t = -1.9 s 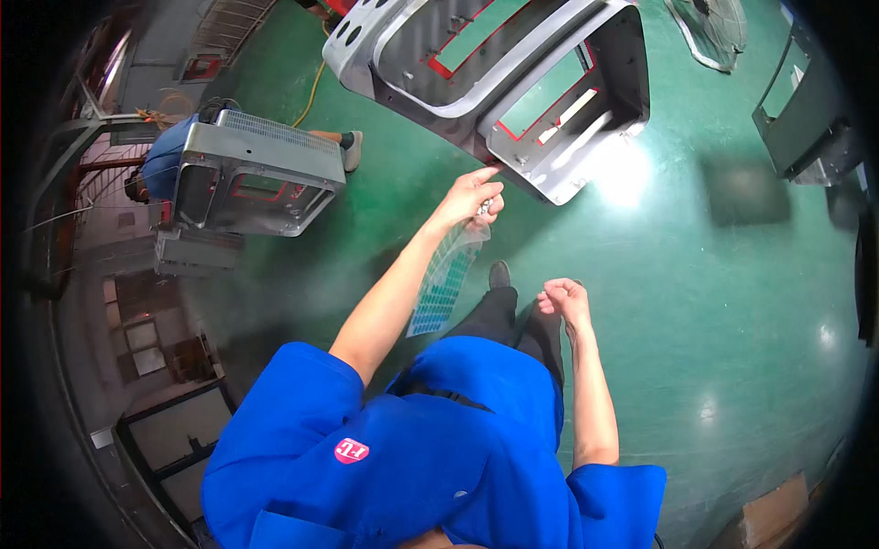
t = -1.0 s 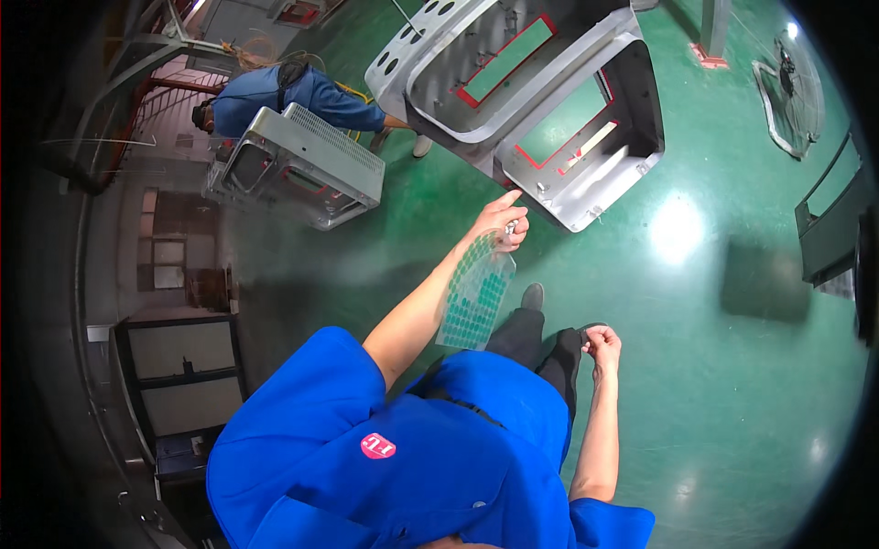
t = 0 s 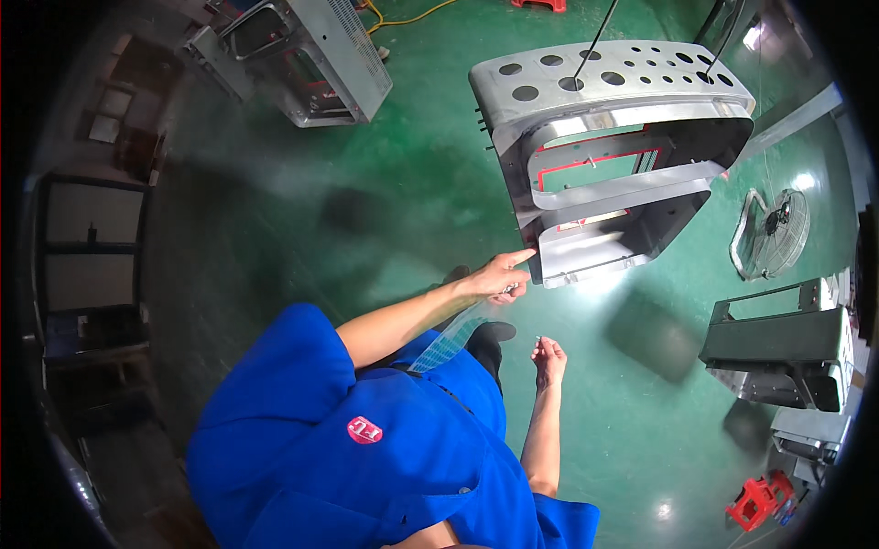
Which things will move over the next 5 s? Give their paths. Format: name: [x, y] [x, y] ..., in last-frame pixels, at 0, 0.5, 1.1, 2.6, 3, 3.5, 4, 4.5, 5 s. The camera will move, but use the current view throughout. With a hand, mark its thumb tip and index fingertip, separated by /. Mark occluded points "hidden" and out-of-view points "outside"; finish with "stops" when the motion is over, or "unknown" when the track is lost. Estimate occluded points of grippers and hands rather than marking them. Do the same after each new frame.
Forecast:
clear sheets of green dot stickers: [450, 336] [440, 311] [441, 260] [695, 319] [715, 337] [712, 372] [715, 393] [718, 400] [719, 404]
gray metal housing with red-taped cutouts: [611, 158] [579, 202] [552, 155] [743, 287] stops
gray metal housing with red-taped cutouts: [776, 343] [776, 343] [776, 343] [776, 343] [790, 398] [791, 374] [808, 390] [813, 384] [798, 334]
small white masking plug: [538, 339] [541, 356] [552, 369] [629, 393] [679, 382] [714, 415] [743, 409] [758, 407] [745, 400]
left hand: [527, 279]/[531, 251] [512, 255]/[512, 231] [488, 201]/[498, 191] [744, 342]/[741, 330] [755, 351]/[756, 338] [753, 352]/[758, 346] [756, 361]/[756, 362] [756, 360]/[752, 368] [755, 359]/[750, 368]
right hand: [545, 338]/[542, 340] [548, 356]/[544, 358] [558, 368]/[554, 369] [629, 396]/[630, 394] [679, 385]/[678, 383] [713, 419]/[713, 417] [741, 412]/[741, 410] [759, 409]/[759, 408] [744, 405]/[743, 403]

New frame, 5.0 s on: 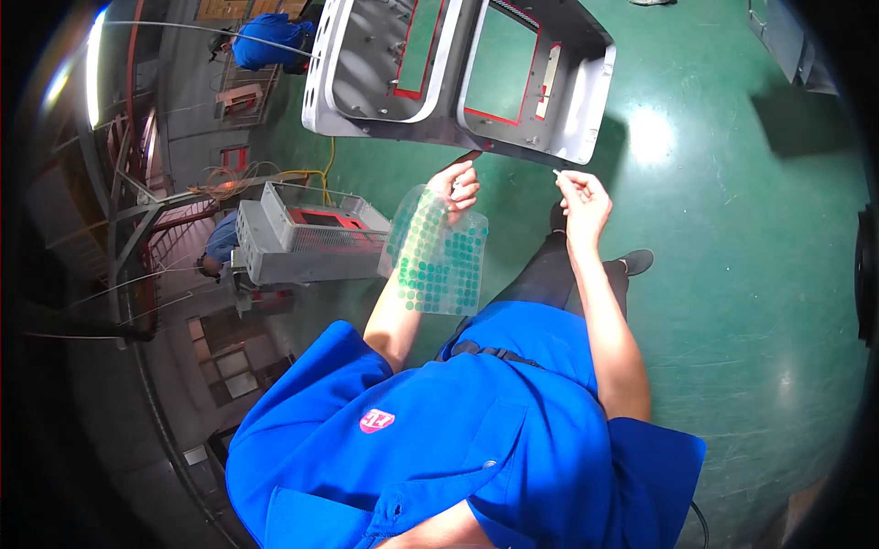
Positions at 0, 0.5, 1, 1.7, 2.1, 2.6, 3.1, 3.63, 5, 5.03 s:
clear sheets of green dot stickers: [437, 254] [453, 259] [467, 262] [464, 256] [496, 274] [510, 293] [519, 307] [526, 301] [542, 286] [544, 286]
gray metal housing with red-taped cutouts: [460, 71] [460, 73] [524, 39] [523, 36] [533, 18] [502, 51] [478, 131] [448, 111] [455, 103] [456, 106]
small white masking plug: [556, 173] [556, 187] [604, 215] [601, 200] [645, 200] [662, 213] [701, 281] [689, 312] [725, 255] [725, 253]
left hand: [468, 160]/[454, 181] [468, 164]/[459, 184] [480, 166]/[487, 167] [472, 162]/[473, 165] [485, 171]/[493, 159] [485, 187]/[481, 177] [484, 210]/[469, 192] [479, 212]/[459, 198] [490, 207]/[478, 207] [490, 209]/[480, 207]
right hand: [561, 178]/[564, 177] [562, 190]/[564, 187] [610, 215]/[612, 212] [607, 203]/[610, 198] [651, 200]/[652, 196] [667, 212]/[670, 211] [705, 276]/[705, 281] [691, 309]/[692, 312] [730, 255]/[731, 252] [726, 251]/[727, 249]

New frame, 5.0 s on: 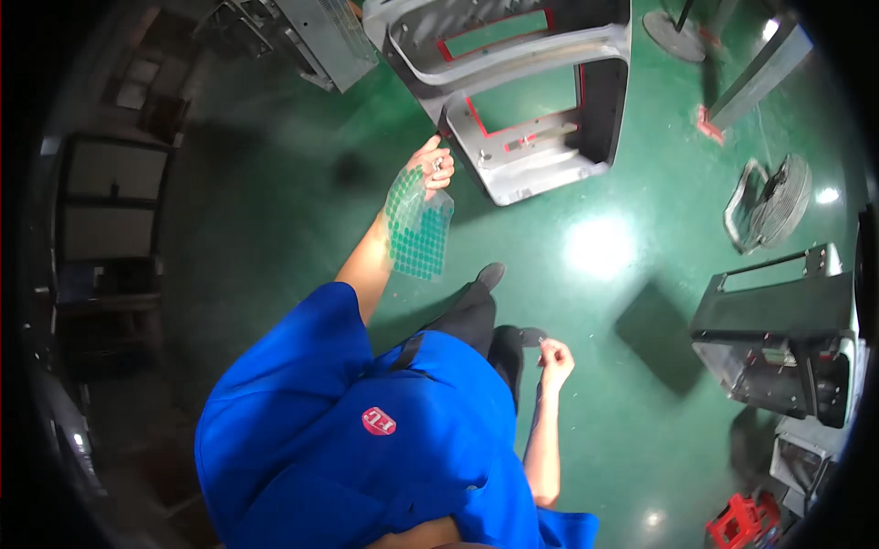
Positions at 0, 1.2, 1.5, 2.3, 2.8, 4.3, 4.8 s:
clear sheets of green dot stickers: [419, 226] [407, 231] [430, 161] [394, 155] [395, 154] [437, 188] [512, 256]
gray metal housing with red-taped cutouts: [508, 78] [465, 56] [462, 60] [467, 62] [472, 55] [459, 61] [459, 61]
small white masking plug: [543, 342] [523, 319] [547, 276] [570, 63] [569, 41] hidden hidden
left hand: [444, 150]/[440, 142] [458, 159]/[469, 152] [459, 67]/[473, 72] [442, 68]/[431, 86] [454, 68]/[437, 84] [481, 96]/[498, 101] [610, 193]/[606, 226]
right hand: [544, 342]/[546, 341] [529, 320]/[529, 322] [553, 280]/[555, 281] [570, 67]/[578, 70] [573, 44]/[581, 49] [516, 103]/[527, 96] [594, 225]/[602, 220]

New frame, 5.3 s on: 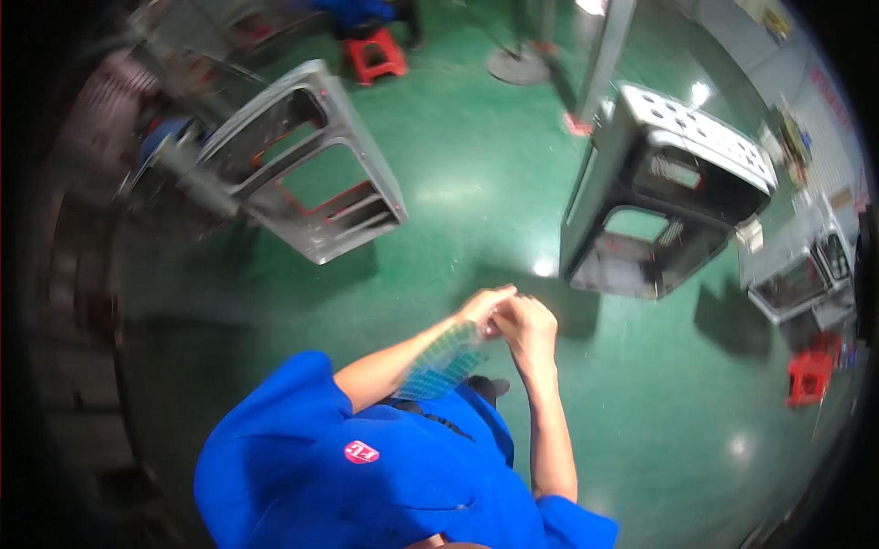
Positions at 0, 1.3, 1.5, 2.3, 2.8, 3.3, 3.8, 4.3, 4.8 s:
clear sheets of green dot stickers: [444, 362] [532, 252] [530, 248] [503, 263] [502, 325] [508, 317] [515, 327] [507, 318] [505, 314]
gray metal housing with red-taped cutouts: [666, 192] [674, 174] [674, 175] [659, 217] [659, 217] [655, 216] [652, 212] [631, 208] [600, 203]
small white masking plug: hidden hidden hidden hidden hidden [581, 331] [583, 359] [584, 392] [621, 399]
left hand: [510, 283]/[516, 305] [600, 201]/[603, 185] [602, 204]/[606, 188] [587, 247]/[594, 249] [571, 286]/[573, 293] [569, 264]/[568, 255] [577, 278]/[573, 263] [566, 279]/[570, 274] [543, 285]/[537, 286]
right hand: [498, 315]/[505, 314] [637, 163]/[645, 159] [644, 160]/[650, 154] [580, 255]/[589, 249] [569, 304]/[570, 301] [584, 335]/[585, 331] [585, 361]/[586, 357] [589, 391]/[586, 391] [625, 399]/[622, 398]

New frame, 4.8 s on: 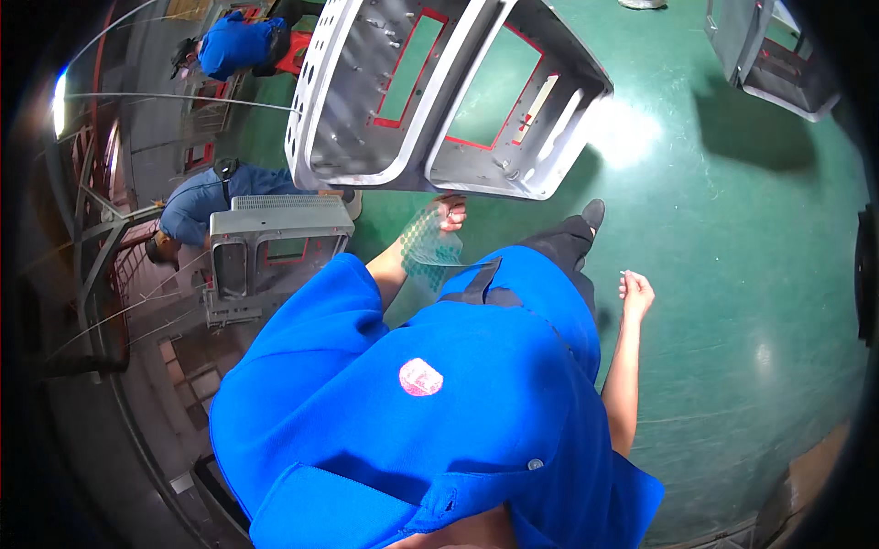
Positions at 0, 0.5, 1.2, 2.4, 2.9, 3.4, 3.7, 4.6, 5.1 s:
clear sheets of green dot stickers: [431, 248] [478, 268] [562, 204] [523, 155] [533, 147] [521, 157] [558, 222] [784, 258] [836, 259]
gray metal housing with red-taped cutouts: [439, 96] [438, 86] [450, 72] [471, 55] [479, 52] [446, 81] [484, 56] stops
small white masking plug: [624, 273] [696, 248] [708, 173] [598, 99] [596, 88] hidden hidden hidden hidden
left hand: [459, 199]/[453, 203] [483, 211]/[490, 211] [518, 103]/[517, 84] [487, 58]/[514, 39] [484, 46]/[513, 29] [461, 49]/[480, 26] [535, 116]/[550, 112] [799, 158]/[800, 162] unknown
right hand: [628, 273]/[627, 271] [699, 247]/[699, 244] [710, 175]/[711, 172] [600, 101]/[603, 100] [598, 92]/[602, 91] [571, 74]/[573, 72] [614, 113]/[610, 110] [789, 179]/[783, 166] [842, 186]/[840, 181]

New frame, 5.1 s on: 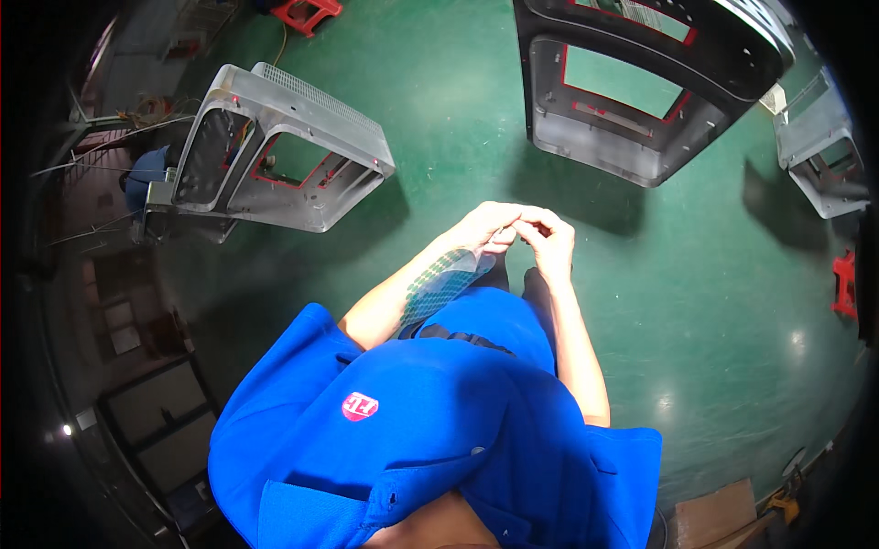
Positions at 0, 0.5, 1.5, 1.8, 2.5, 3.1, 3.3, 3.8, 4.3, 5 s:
clear sheets of green dot stickers: [442, 284] [488, 193] [511, 169] [503, 169] [513, 192] [575, 223] [585, 228] [623, 218] [662, 191] [791, 167]
gray metal housing with red-taped cutouts: [646, 82] [646, 82] [646, 26] [632, 15] [621, 25] [637, 60] [635, 66] [618, 54] [643, 32] [751, 58]
left hand: [519, 208]/[538, 217] [513, 98]/[515, 87] [534, 86]/[531, 71] [529, 85]/[529, 79] [526, 98]/[521, 93] [558, 132]/[541, 113] [568, 139]/[547, 123] [586, 142]/[563, 133] [620, 103]/[611, 102] [801, 129]/[793, 115]
right hand: [519, 223]/[521, 218] [597, 265]/[600, 266] [579, 283]/[584, 280] [586, 263]/[582, 262] [658, 248]/[656, 251] [745, 303]/[744, 305] [747, 302]/[747, 304] [762, 293]/[762, 297] [783, 274]/[783, 277] [808, 304]/[807, 306]

